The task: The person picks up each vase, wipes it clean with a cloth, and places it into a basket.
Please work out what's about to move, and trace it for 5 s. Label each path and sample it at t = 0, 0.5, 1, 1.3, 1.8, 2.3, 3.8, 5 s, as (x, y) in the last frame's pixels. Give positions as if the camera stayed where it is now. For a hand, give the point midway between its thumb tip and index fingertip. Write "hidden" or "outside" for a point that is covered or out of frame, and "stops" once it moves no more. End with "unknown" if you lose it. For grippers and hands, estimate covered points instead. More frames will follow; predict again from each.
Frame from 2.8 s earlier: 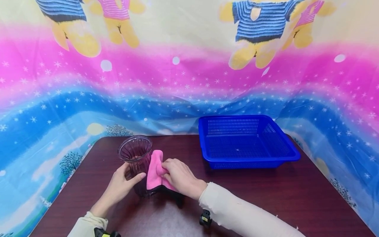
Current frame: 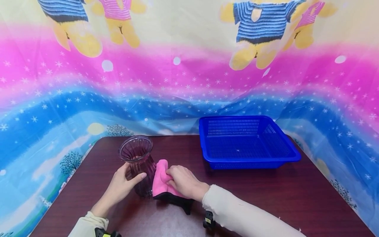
pink cloth with black trim: (165, 183) (162, 180) (159, 176) (158, 173) (157, 172) (158, 173) (163, 181) (167, 187)
right hand: (171, 182) (169, 180) (165, 176) (163, 173) (162, 172) (162, 173) (169, 182) (173, 186)

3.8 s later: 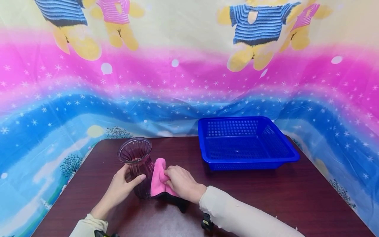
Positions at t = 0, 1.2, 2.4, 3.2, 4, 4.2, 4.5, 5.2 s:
pink cloth with black trim: (162, 182) (167, 188) (162, 183) (158, 178) (155, 174) (155, 173) (156, 174) (159, 178)
right hand: (169, 183) (172, 187) (169, 184) (163, 177) (160, 172) (159, 172) (161, 174) (165, 179)

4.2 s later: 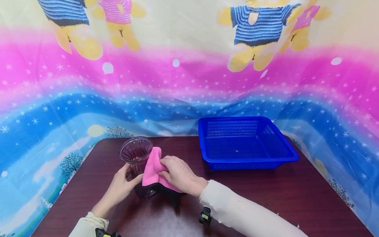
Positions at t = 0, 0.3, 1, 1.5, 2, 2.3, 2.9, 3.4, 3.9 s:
pink cloth with black trim: (156, 172) (157, 173) (159, 177) (161, 181) (165, 185) (166, 186) stops
right hand: (160, 172) (162, 173) (165, 179) (169, 181) (171, 184) (172, 186) (172, 188) stops

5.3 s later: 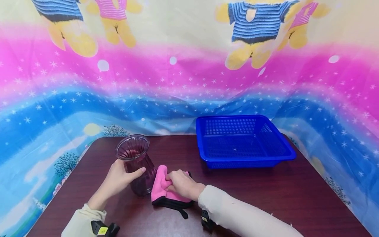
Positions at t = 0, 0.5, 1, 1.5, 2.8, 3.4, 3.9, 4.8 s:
pink cloth with black trim: (165, 188) (164, 188) (165, 187) (161, 180) (155, 166) (155, 168) (158, 173) (165, 184)
right hand: (169, 189) (169, 190) (169, 187) (164, 177) (156, 164) (158, 169) (162, 175) (169, 183)

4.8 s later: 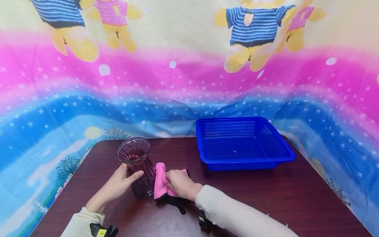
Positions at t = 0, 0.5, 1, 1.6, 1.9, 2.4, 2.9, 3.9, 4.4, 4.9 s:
pink cloth with black trim: (166, 186) (166, 186) (165, 186) (165, 185) (164, 184) (160, 179) (158, 175) (153, 168) (154, 171) (157, 174)
right hand: (169, 185) (171, 186) (170, 186) (169, 186) (168, 184) (166, 180) (162, 176) (158, 170) (159, 173) (161, 176)

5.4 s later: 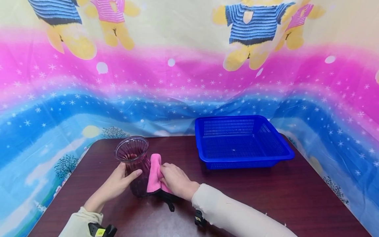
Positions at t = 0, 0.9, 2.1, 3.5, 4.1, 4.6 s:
pink cloth with black trim: (158, 177) (163, 183) (163, 183) (155, 171) (152, 165) (152, 167)
right hand: (163, 180) (167, 185) (167, 184) (160, 172) (155, 166) (156, 169)

